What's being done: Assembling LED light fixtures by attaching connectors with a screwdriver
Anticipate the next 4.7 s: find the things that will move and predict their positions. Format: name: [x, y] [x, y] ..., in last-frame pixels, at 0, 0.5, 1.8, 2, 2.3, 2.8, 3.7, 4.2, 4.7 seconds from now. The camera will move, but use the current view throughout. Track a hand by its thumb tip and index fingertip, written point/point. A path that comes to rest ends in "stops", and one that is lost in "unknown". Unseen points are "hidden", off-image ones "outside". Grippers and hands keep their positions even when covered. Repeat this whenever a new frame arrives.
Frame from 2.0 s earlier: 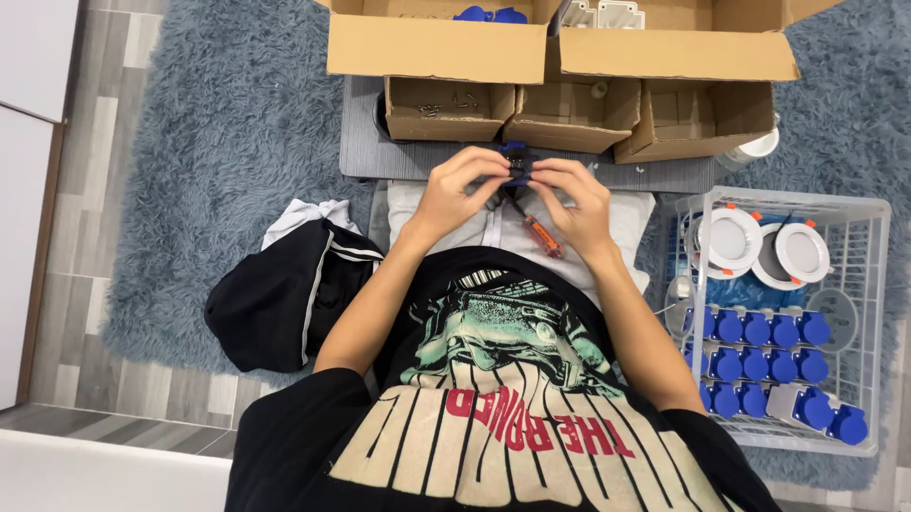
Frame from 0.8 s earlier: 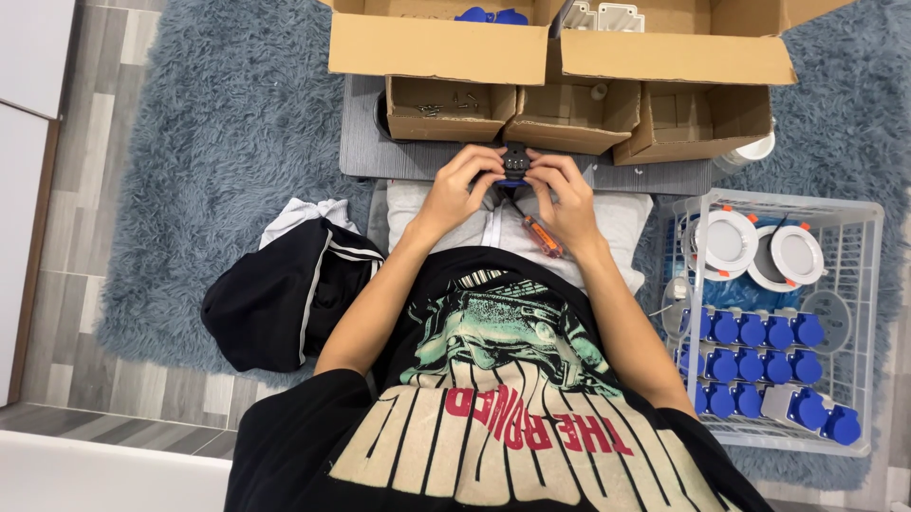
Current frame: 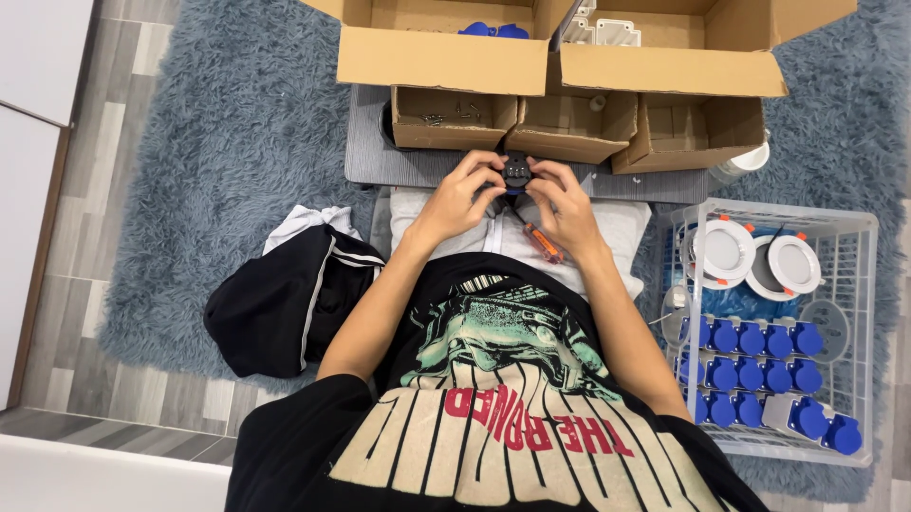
blue socket cover with black terminal block: [517, 174] [516, 172] [520, 189] [521, 191] [524, 192] [524, 193] [524, 199] [502, 198] [483, 181]
left hand: [504, 186]/[501, 186] [516, 193]/[500, 150] [516, 210]/[512, 167] [516, 210]/[516, 172] [518, 212]/[518, 172] [521, 210]/[520, 171] [516, 212]/[512, 180] [484, 188]/[482, 194] [463, 176]/[462, 177]
right hand: [530, 186]/[527, 187] [529, 187]/[526, 187] [540, 180]/[538, 174] [541, 182]/[542, 176] [543, 182]/[543, 182] [544, 181]/[544, 181] [540, 189]/[540, 186] [526, 172]/[529, 165] [646, 7]/[670, 24]

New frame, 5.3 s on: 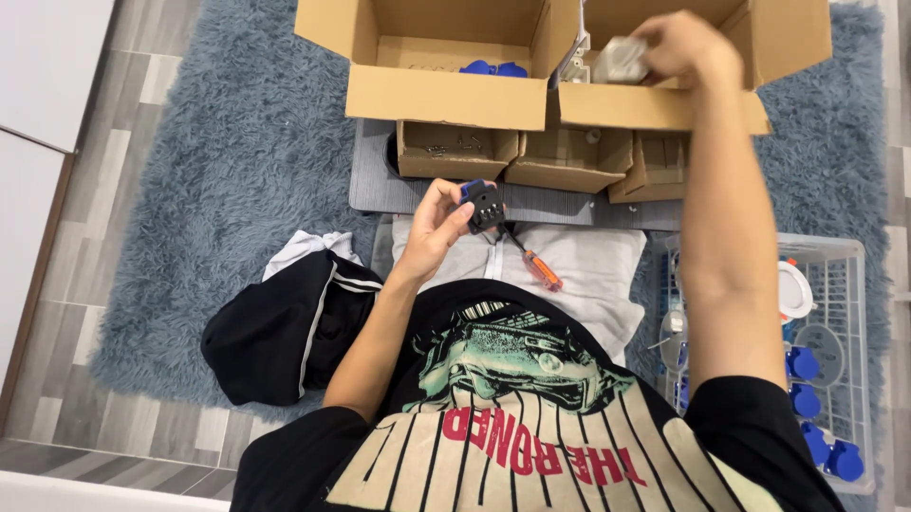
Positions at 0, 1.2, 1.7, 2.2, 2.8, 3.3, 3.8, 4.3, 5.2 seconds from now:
blue socket cover with black terminal block: [483, 206] [486, 246] [527, 273] [527, 265] [524, 259] [524, 263] [502, 255] [496, 255] [475, 241]
white socket housing: [621, 60] [511, 281] [550, 268] [553, 274] [555, 271] [556, 272] [532, 250] [522, 245] [495, 224]
left hand: [469, 210]/[458, 203] [500, 281]/[493, 226] [536, 296]/[537, 259] [536, 294]/[534, 253] [535, 288]/[532, 245] [533, 299]/[532, 252] [528, 271]/[531, 220] [523, 273]/[518, 218] [504, 246]/[491, 200]
right hand: [661, 58]/[636, 33] [504, 308]/[507, 253] [512, 289]/[531, 236] [514, 282]/[536, 237] [517, 277]/[541, 230] [518, 279]/[538, 234] [510, 271]/[526, 235] [502, 285]/[523, 228] [532, 228]/[536, 186]

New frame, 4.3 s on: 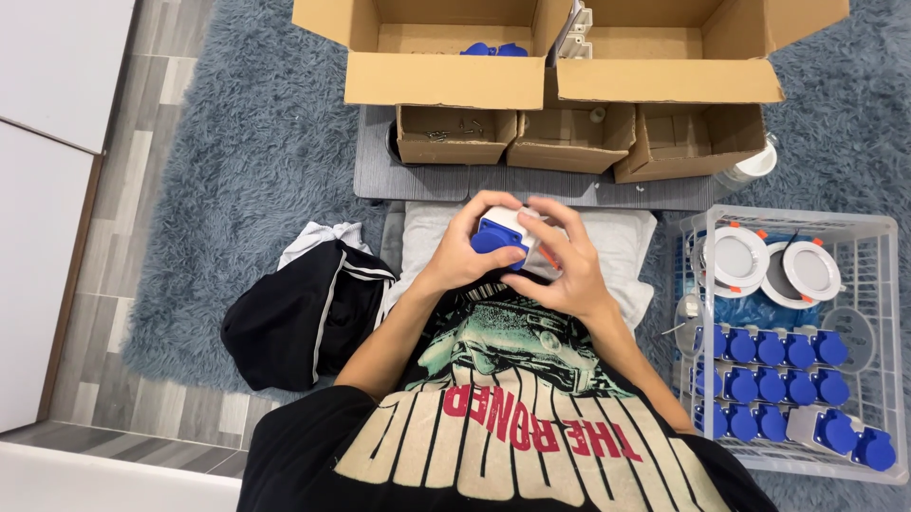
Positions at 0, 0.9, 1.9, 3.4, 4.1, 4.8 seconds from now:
blue socket cover with black terminal block: [497, 243] [475, 229] [472, 227] [474, 224] [464, 219] [473, 225]
white socket housing: [515, 228] [488, 208] stops
small white cable gland: hidden hidden hidden [557, 124] [505, 207] [511, 211]
left hand: [524, 260]/[518, 206] [503, 234]/[491, 189] [502, 233]/[491, 194] [494, 227]/[488, 192] [492, 220]/[483, 186] [503, 227]/[491, 192]
right hand: [501, 272]/[521, 214] [530, 215]/[532, 172] [528, 116]/[542, 128] [554, 138]/[561, 122] [509, 215]/[506, 202] [507, 219]/[509, 211]

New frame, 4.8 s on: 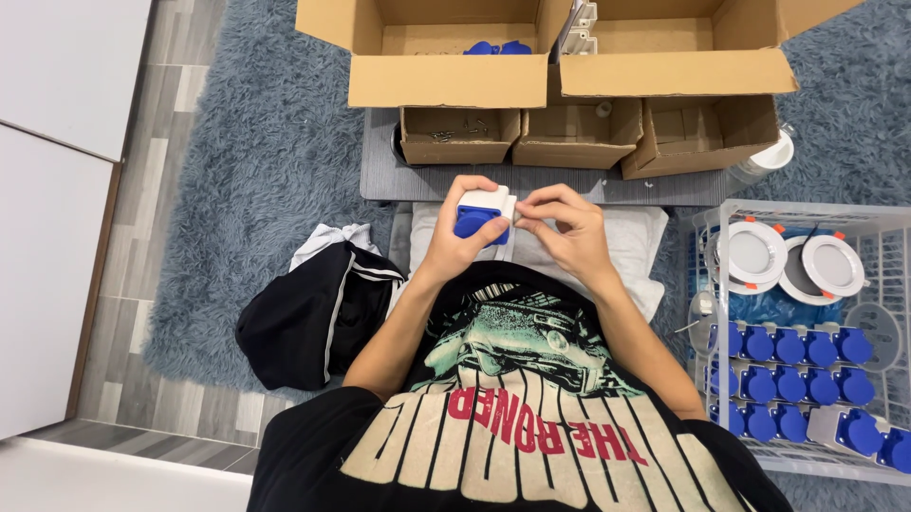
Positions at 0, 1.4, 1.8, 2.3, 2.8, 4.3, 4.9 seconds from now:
blue socket cover with black terminal block: [480, 225] [507, 243] [479, 210] [514, 184] [513, 173] stops
white socket housing: [490, 202] [507, 216] [499, 194] [509, 203] [511, 190] stops
orange-handled screwdriver: [549, 247] [549, 247] [549, 247] [555, 240] [563, 249] [548, 225] [545, 215]
left hand: [510, 226]/[497, 191] [536, 248]/[519, 207] [502, 204]/[491, 176] [528, 212]/[512, 167] [524, 200]/[497, 159] [379, 302]/[362, 288] [384, 341]/[364, 317]
right hand: [514, 219]/[516, 210] [533, 211]/[530, 207] [522, 226]/[523, 206] [537, 250]/[539, 239] [544, 253]/[539, 248] [541, 247]/[541, 235] [540, 239]/[543, 223]

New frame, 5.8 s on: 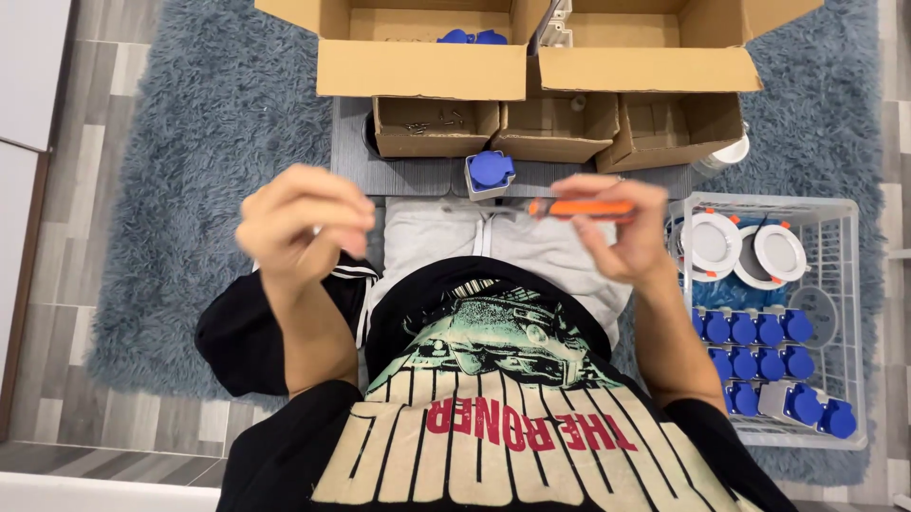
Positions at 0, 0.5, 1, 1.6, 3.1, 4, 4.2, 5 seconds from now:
orange-handled screwdriver: [548, 208] [528, 98] [527, 96] [498, 105] [593, 83] [597, 89] [595, 93] [617, 95]
small metal screw: hidden hidden hidden hidden [436, 101] [428, 99] [427, 100] [463, 149]
left hand: [382, 230]/[365, 227] [422, 208]/[400, 200] [420, 171]/[403, 167] [443, 149]/[429, 133] [436, 110]/[435, 98] [425, 112]/[417, 98] [423, 112]/[414, 97] [463, 167]/[457, 145]
right hand: [576, 217]/[597, 197] [538, 107]/[583, 85] [536, 101]/[578, 71] [491, 112]/[510, 81] [633, 71]/[683, 50] [649, 85]/[697, 65] [642, 89]/[694, 70] [660, 81]/[750, 18]

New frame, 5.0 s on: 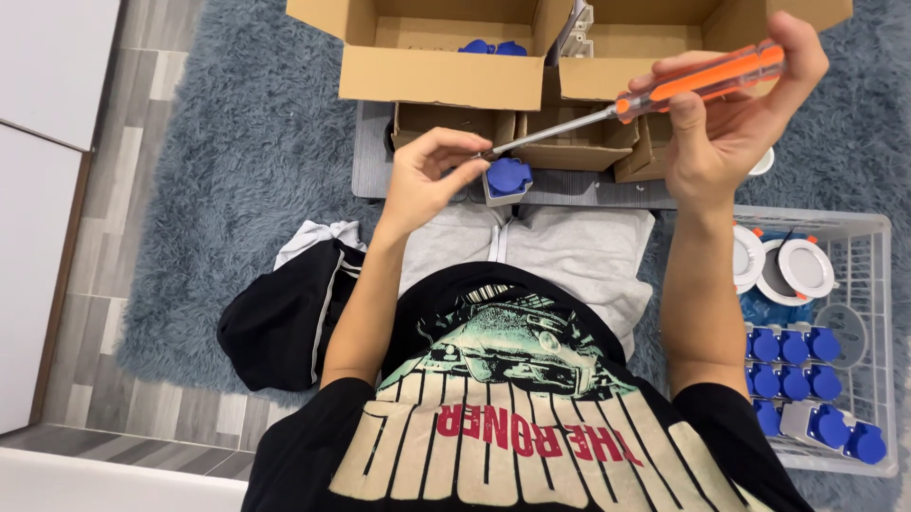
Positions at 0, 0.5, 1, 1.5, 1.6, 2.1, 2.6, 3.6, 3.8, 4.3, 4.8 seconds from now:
orange-handled screwdriver: [638, 104] [629, 99] [614, 89] [580, 91] [572, 92] [550, 83] [550, 97] [551, 97] [557, 96] [558, 94] [549, 99]
small metal screw: [483, 154] [522, 160] [529, 155] [521, 156] [521, 157] hidden hidden hidden hidden hidden hidden
left hand: [482, 171]/[477, 150] [502, 202]/[496, 166] [520, 203]/[506, 166] [519, 200]/[508, 166] [518, 199]/[509, 166] [518, 204]/[510, 170] stops
right hand: [681, 92]/[774, 31] [654, 72]/[743, 10] [642, 62]/[701, 13] [594, 67]/[605, 56] [582, 71]/[601, 51] [538, 81]/[564, 12] [567, 101]/[545, 23] [531, 87]/[545, 26] [525, 76]/[553, 22] [548, 95]/[553, 18] [560, 109]/[541, 26]

